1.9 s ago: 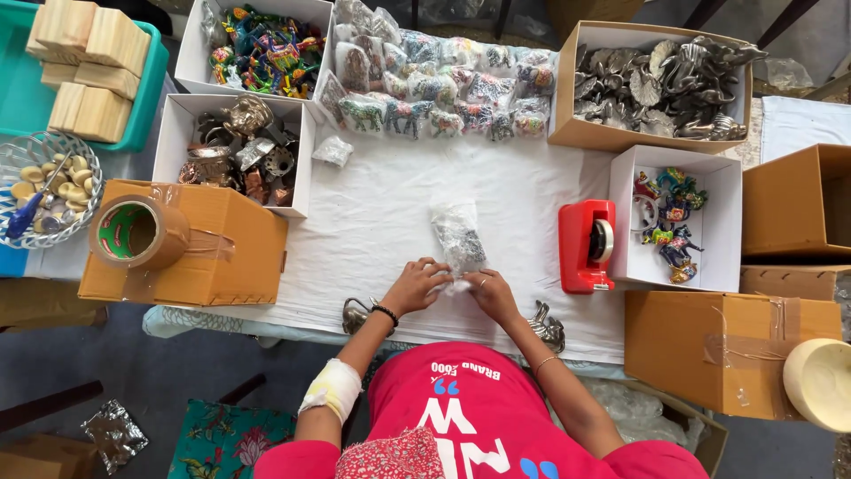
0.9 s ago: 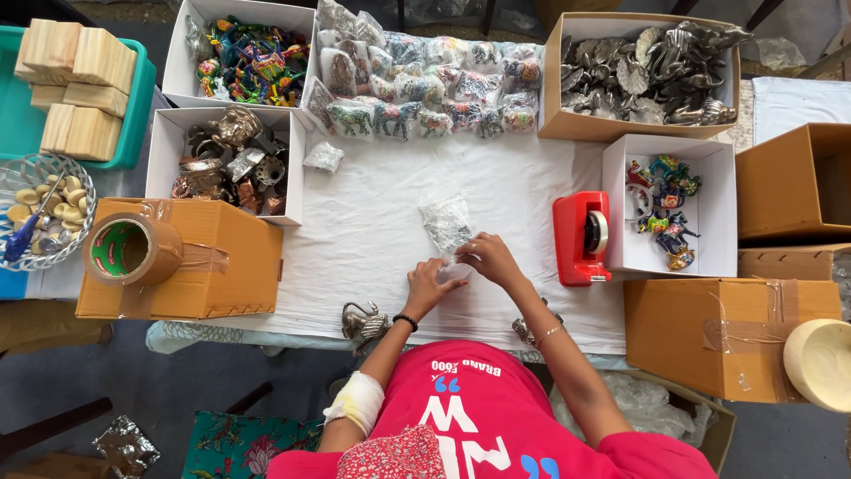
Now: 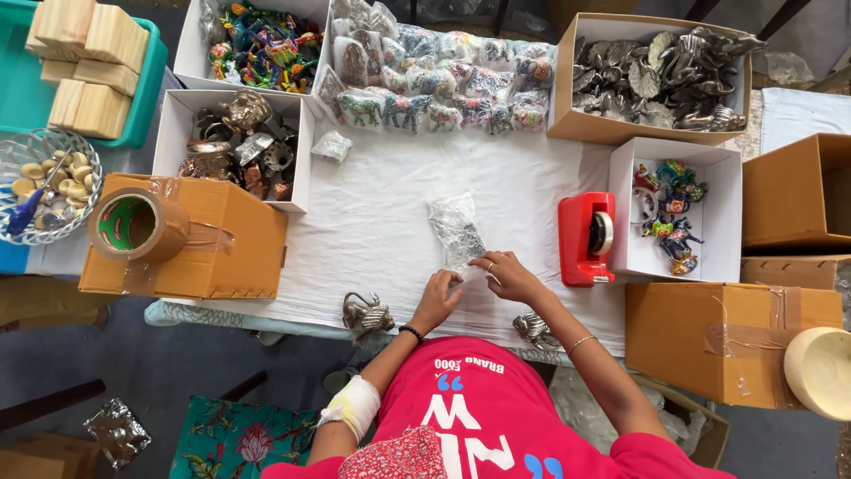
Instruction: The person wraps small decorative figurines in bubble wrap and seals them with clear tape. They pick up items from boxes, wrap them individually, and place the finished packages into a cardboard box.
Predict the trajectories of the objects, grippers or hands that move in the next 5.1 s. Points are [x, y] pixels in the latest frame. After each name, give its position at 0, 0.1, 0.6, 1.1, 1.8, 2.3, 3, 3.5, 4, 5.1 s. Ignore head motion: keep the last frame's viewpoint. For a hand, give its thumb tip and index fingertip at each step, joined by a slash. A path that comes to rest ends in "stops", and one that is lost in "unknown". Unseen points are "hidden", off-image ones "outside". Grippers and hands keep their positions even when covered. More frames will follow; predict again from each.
winged metal figurine in bubble wrap: [457, 234] [455, 234] [459, 231] [466, 226] [471, 230] [477, 238] [478, 232] [481, 211] [480, 213] [474, 212]
left hand: [461, 290]/[458, 280] [473, 296]/[460, 276] [450, 274]/[451, 267] [455, 262]/[443, 242] [466, 260]/[466, 264] [464, 265]/[470, 263] [467, 264]/[471, 265] [473, 241]/[479, 242] [471, 241]/[469, 246] [463, 235]/[461, 230]
right hand: [490, 280]/[470, 264] [484, 273]/[471, 265] [468, 268]/[466, 261] [469, 252]/[463, 248] [622, 252]/[619, 247] [621, 254]/[612, 260] [613, 300]/[622, 305] [476, 241]/[480, 237] [477, 242]/[484, 222] [626, 264]/[653, 253]

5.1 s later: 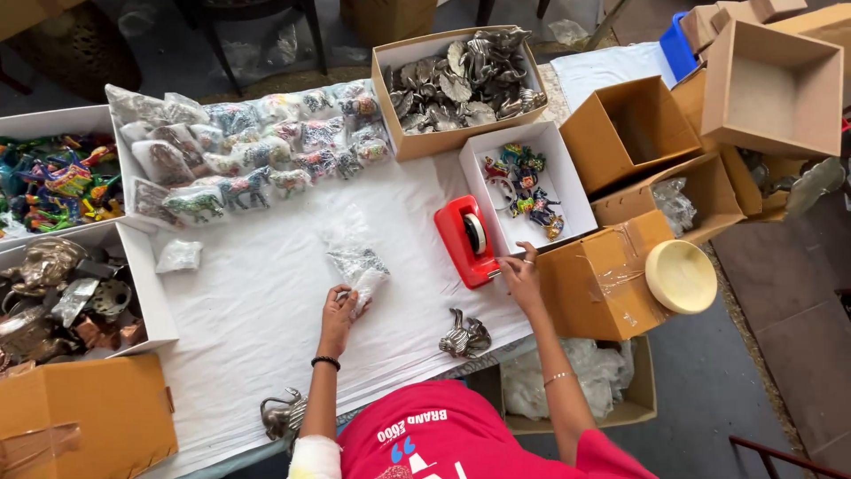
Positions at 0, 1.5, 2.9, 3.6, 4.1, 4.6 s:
winged metal figurine in bubble wrap: [356, 266] [357, 264] [364, 292] [370, 303] [360, 296] [360, 296]
left hand: [354, 293]/[351, 288] [355, 290]/[351, 286] [340, 270]/[350, 265] [358, 284]/[363, 272] [323, 264]/[354, 265] [332, 268]/[351, 259]
right hand: [505, 261]/[523, 242] [382, 298]/[396, 276] [368, 292]/[383, 264] [380, 302]/[393, 264] [369, 271]/[366, 258] [361, 267]/[362, 252]

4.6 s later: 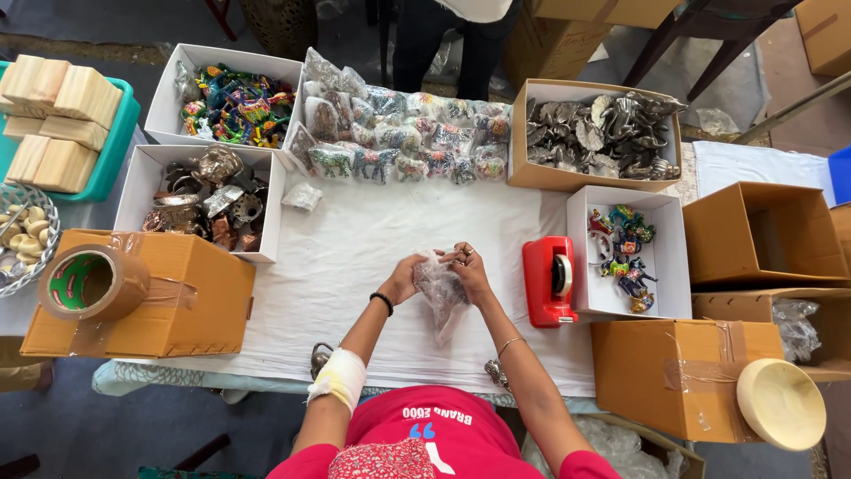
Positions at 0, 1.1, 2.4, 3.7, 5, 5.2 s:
winged metal figurine in bubble wrap: [440, 289] [442, 299] [447, 312] [453, 299] stops
left hand: [426, 255]/[443, 253] [433, 284]/[435, 268] [433, 294]/[444, 282] [452, 280]/[449, 291] stops
right hand: [450, 264]/[456, 250] [447, 273]/[447, 270] [450, 293]/[458, 287] [541, 294]/[547, 288] [580, 344]/[598, 337] [499, 315]/[514, 307]

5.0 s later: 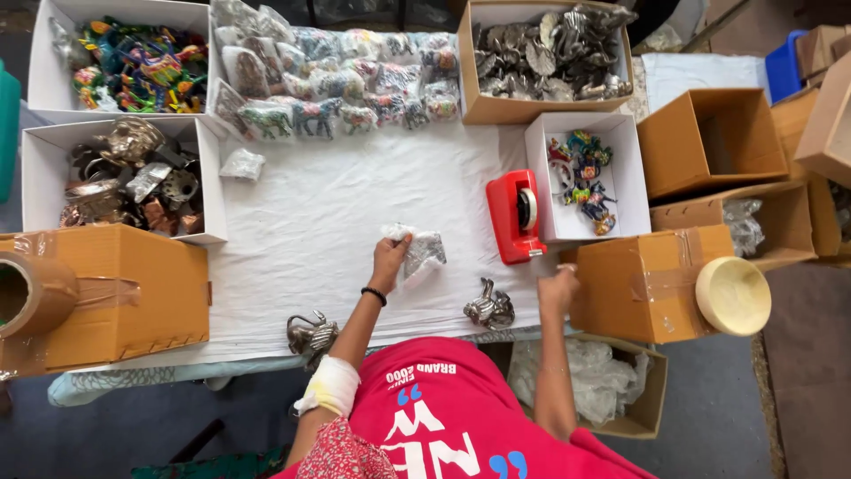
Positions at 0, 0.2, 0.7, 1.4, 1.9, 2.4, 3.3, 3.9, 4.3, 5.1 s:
winged metal figurine in bubble wrap: [420, 253] [422, 256] [412, 254] [413, 259] [422, 259] [416, 262] [404, 272] [401, 230] [405, 225] [412, 232]
left hand: [411, 234]/[413, 240] [411, 238]/[414, 241] [408, 242]/[415, 244] [389, 233]/[394, 237] [392, 226]/[400, 223] [398, 254]/[378, 226] [384, 262]/[379, 247] [372, 267]/[383, 265] [449, 250]/[444, 230] [418, 244]/[411, 220]
right hand: [546, 278]/[562, 269] [464, 262]/[479, 251] [414, 243]/[434, 242] [428, 268]/[445, 253] [437, 259]/[457, 245] [429, 263]/[446, 250] [438, 247]/[449, 233] [445, 246]/[443, 248] [493, 258]/[495, 242] [536, 249]/[555, 242]

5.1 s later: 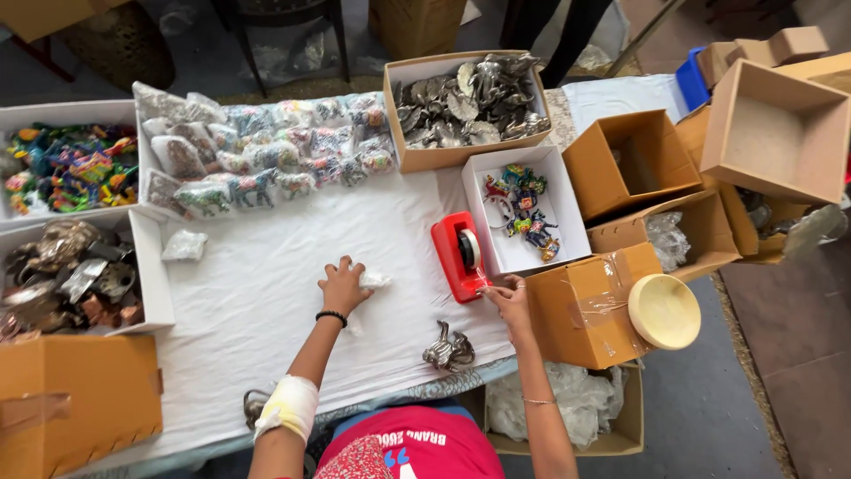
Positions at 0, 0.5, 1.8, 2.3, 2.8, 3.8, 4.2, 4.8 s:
winged metal figurine in bubble wrap: [364, 283] [359, 291] [391, 307] [371, 307] [357, 308] [360, 288] [363, 282] [374, 290]
left hand: [371, 295]/[362, 271] [368, 298]/[339, 277] [397, 320]/[391, 285] [377, 314]/[360, 285] [364, 316]/[324, 295] [343, 286]/[355, 283] [348, 283]/[364, 280] [366, 285]/[373, 286]
right hand: [486, 288]/[505, 278] [491, 305]/[498, 292] [409, 275]/[410, 250] [478, 277]/[500, 252] [487, 281]/[497, 258] [445, 305]/[445, 274] [391, 297]/[371, 270] [377, 306]/[374, 274]

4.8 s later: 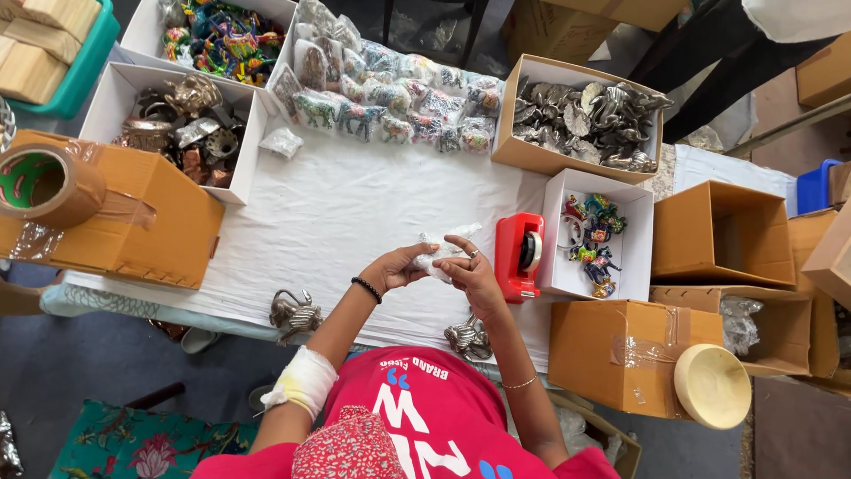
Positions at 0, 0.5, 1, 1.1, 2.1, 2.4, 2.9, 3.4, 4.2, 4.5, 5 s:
winged metal figurine in bubble wrap: [440, 253] [437, 255] [437, 259] [439, 259] [390, 210] [362, 108] [374, 87] [361, 81] hidden hidden hidden
colorful blue painted animal figurine: hidden hidden hidden hidden hidden hidden [262, 47] [245, 54] [388, 210] [391, 221] [391, 221]
clear bubble wrap piece: [739, 322] [739, 322] [739, 322] [739, 322] [739, 322] [739, 322] [739, 322] [739, 322] [739, 322] [739, 322] [719, 321]
left hand: [433, 246]/[435, 252] [438, 250]/[437, 259] [437, 254]/[437, 263] [435, 253]/[435, 261] [382, 220]/[381, 211] [365, 113]/[358, 115] [386, 93]/[372, 97] [282, 85]/[261, 53] [393, 247]/[391, 219] [373, 280]/[370, 243] [366, 296]/[364, 278]
right hand: [444, 264]/[447, 238] [434, 279]/[445, 241] [433, 278]/[465, 228] [449, 262]/[470, 231] [439, 207]/[463, 196] [424, 230]/[444, 215] [426, 231]/[445, 215] [429, 232]/[448, 216] [420, 232]/[442, 213] [525, 285]/[516, 296] [726, 331]/[728, 333]

